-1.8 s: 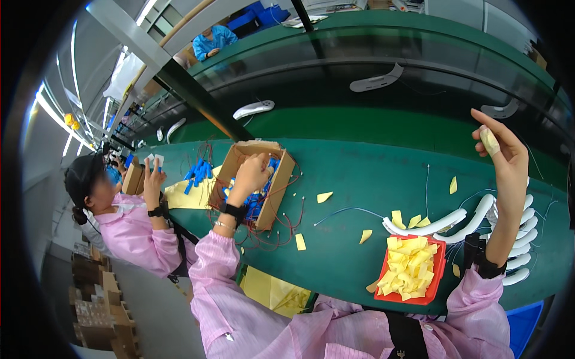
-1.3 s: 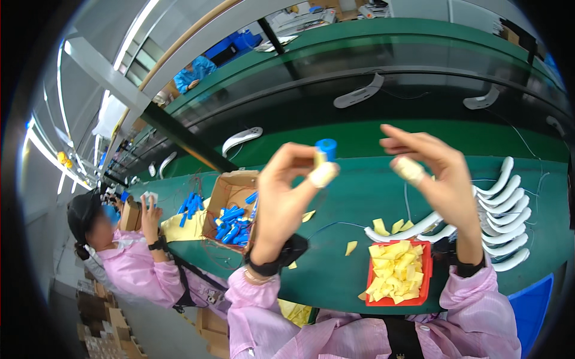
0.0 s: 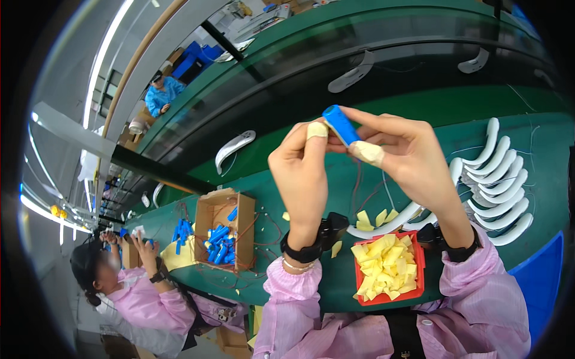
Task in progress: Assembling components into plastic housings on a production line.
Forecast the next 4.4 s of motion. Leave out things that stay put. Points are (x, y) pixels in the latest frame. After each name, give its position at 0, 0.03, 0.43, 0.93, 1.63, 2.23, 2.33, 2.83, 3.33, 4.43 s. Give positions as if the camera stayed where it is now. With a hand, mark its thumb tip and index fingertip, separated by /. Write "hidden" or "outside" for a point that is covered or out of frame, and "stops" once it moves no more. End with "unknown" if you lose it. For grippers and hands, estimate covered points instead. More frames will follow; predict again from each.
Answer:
white curved plastic housing: (234, 146) (234, 146) (234, 146) (234, 146) (234, 146) (234, 146) (234, 146) (306, 121) (344, 91) (333, 108)
blue battery with wires: (341, 127) (341, 125) (345, 123) (341, 128) (338, 125) (396, 80) (403, 77) (390, 87) (350, 111) (326, 105)
left hand: (322, 127)/(336, 123) (319, 126)/(335, 121) (326, 129)/(303, 116) (326, 133)/(305, 129) (317, 129)/(300, 106) (359, 214)/(368, 210) (324, 159)/(330, 156) (309, 120)/(311, 123) (309, 108)/(342, 94) (323, 99)/(333, 92)
right hand: (356, 151)/(343, 110) (355, 151)/(342, 110) (358, 144)/(347, 106) (356, 151)/(344, 109) (351, 148)/(342, 114) (412, 93)/(398, 71) (417, 90)/(404, 67) (405, 99)/(393, 77) (365, 133)/(358, 104) (375, 145)/(353, 116)

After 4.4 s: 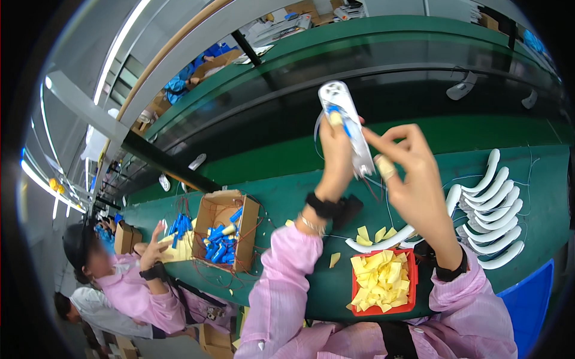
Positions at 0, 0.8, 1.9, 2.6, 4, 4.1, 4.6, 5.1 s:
white curved plastic housing: (349, 126) (465, 82) stops
blue battery with wires: hidden hidden (358, 143) (357, 144) (362, 148) (363, 151) (363, 152) (400, 120)
yellow tape backing paper: hidden hidden hidden hidden (358, 143) (357, 144) (351, 148) (374, 257)
left hand: (338, 114)/(347, 109) (227, 221)/(225, 219) (344, 152)/(344, 131) (335, 147)/(319, 132) (347, 153)/(332, 130) (350, 150)/(330, 111) (348, 158)/(326, 135) (373, 260)/(391, 251)
right hand: (385, 167)/(368, 137) (424, 129)/(410, 110) (371, 165)/(362, 127) (366, 170)/(360, 130) (373, 157)/(357, 133) (375, 158)/(359, 135) (371, 162)/(360, 139) (409, 134)/(403, 110)

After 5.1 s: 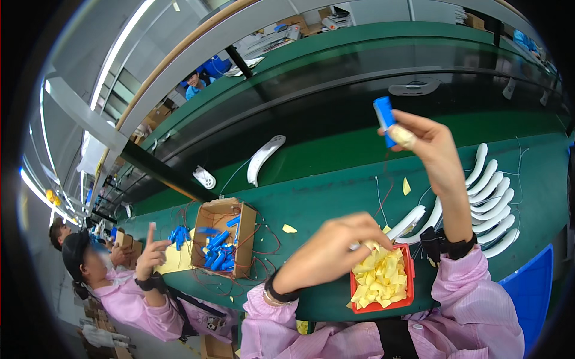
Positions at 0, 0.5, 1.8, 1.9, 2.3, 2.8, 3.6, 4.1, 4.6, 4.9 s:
white curved plastic housing: (263, 155) (274, 155) (357, 105) (357, 107) (320, 121) (430, 86) stops
blue battery with wires: (385, 121) (469, 93) (358, 125) (357, 124) hidden hidden hidden hidden hidden hidden
left hand: (369, 249)/(386, 240) (275, 152)/(266, 147) (357, 133)/(364, 119) (364, 131)/(361, 115) (304, 111)/(312, 106) (218, 203)/(217, 202) (341, 187)/(354, 172) (349, 141)/(351, 121) (348, 143)/(349, 120) (345, 143)/(347, 121)
right hand: (393, 132)/(388, 112) (475, 102)/(467, 84) (377, 152)/(368, 125) (381, 153)/(369, 126) (403, 132)/(389, 106) (426, 115)/(413, 95) (365, 180)/(350, 156) (371, 160)/(363, 141) (370, 163)/(363, 144) (363, 166)/(359, 145)

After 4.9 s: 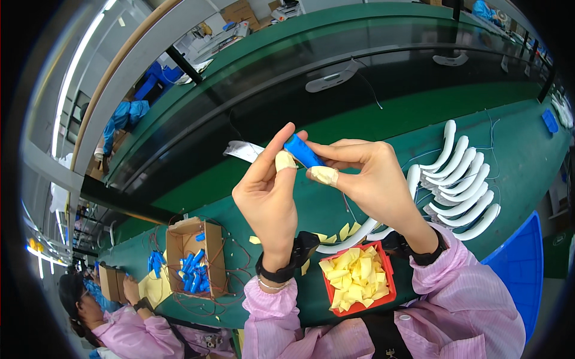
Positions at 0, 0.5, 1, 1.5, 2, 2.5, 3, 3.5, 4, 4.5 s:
white curved plastic housing: (243, 151) (243, 151) (243, 151) (287, 147) (307, 138) (296, 125) (244, 134) (326, 88) stops
blue battery with wires: (304, 153) (305, 151) (395, 77) (396, 84) (306, 140) (293, 137) hidden hidden hidden hidden
blue battery with wires: hidden hidden hidden hidden hidden hidden hidden hidden (197, 221) (283, 202)
yellow tape backing paper: hidden (289, 151) (322, 209) (323, 216) stops
left hand: (289, 153)/(290, 125) (279, 154)/(265, 139) (310, 207)/(320, 194) (287, 143)/(294, 134) (278, 121)/(303, 114) (291, 131)/(297, 116) (258, 129)/(263, 133) (203, 247)/(199, 247) (187, 223)/(186, 215) (272, 192)/(266, 170)
right hand: (315, 175)/(308, 149) (315, 173)/(308, 142) (399, 92)/(388, 71) (401, 98)/(392, 75) (322, 155)/(317, 138) (322, 164)/(310, 142) (370, 108)/(360, 88) (364, 120)/(348, 102) (344, 152)/(323, 131) (303, 207)/(283, 175)

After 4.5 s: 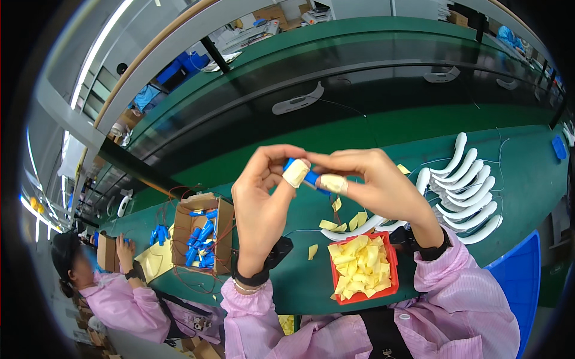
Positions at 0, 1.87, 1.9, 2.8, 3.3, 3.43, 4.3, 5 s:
white curved plastic housing: (359, 231) (359, 231) (359, 231) (384, 209) (339, 185) (346, 194) (286, 162) (307, 133)
blue battery with wires: (307, 176) (321, 149) (322, 148) (464, 95) (445, 85) (424, 88) (378, 112) (309, 154)
left hand: (299, 164)/(295, 146) (305, 153)/(305, 138) (307, 155)/(308, 140) (375, 221)/(369, 209) (337, 188)/(337, 168) (333, 208)/(342, 179) (294, 180)/(270, 141) (281, 160)/(289, 126)
right hand: (325, 182)/(309, 153) (333, 160)/(320, 134) (334, 161)/(321, 135) (481, 90)/(475, 62) (459, 98)/(452, 65) (437, 99)/(432, 68) (385, 134)/(385, 93) (330, 182)/(319, 151)

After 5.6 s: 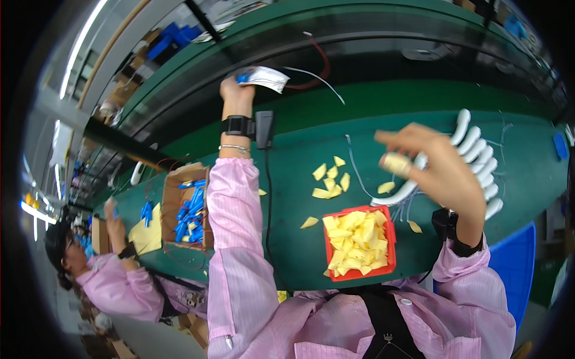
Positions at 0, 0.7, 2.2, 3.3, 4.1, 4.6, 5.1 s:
white curved plastic housing: (261, 78) (347, 40) stops
blue battery with wires: hidden hidden hidden hidden hidden (117, 132) (262, 91)
red plastic bin: (359, 243) (330, 242) (203, 313) (350, 230) stops
left hand: (229, 73)/(242, 65) (277, 287)/(283, 282) (204, 331)/(192, 328) (206, 184)/(207, 177) (194, 184)/(191, 177) (113, 125)/(104, 121) (257, 87)/(253, 76)
right hand: (388, 164)/(384, 139) (361, 202)/(349, 196) (231, 209)/(217, 181) (397, 134)/(383, 117) (363, 102)/(344, 83) (344, 113)/(327, 94) (333, 103)/(324, 53)

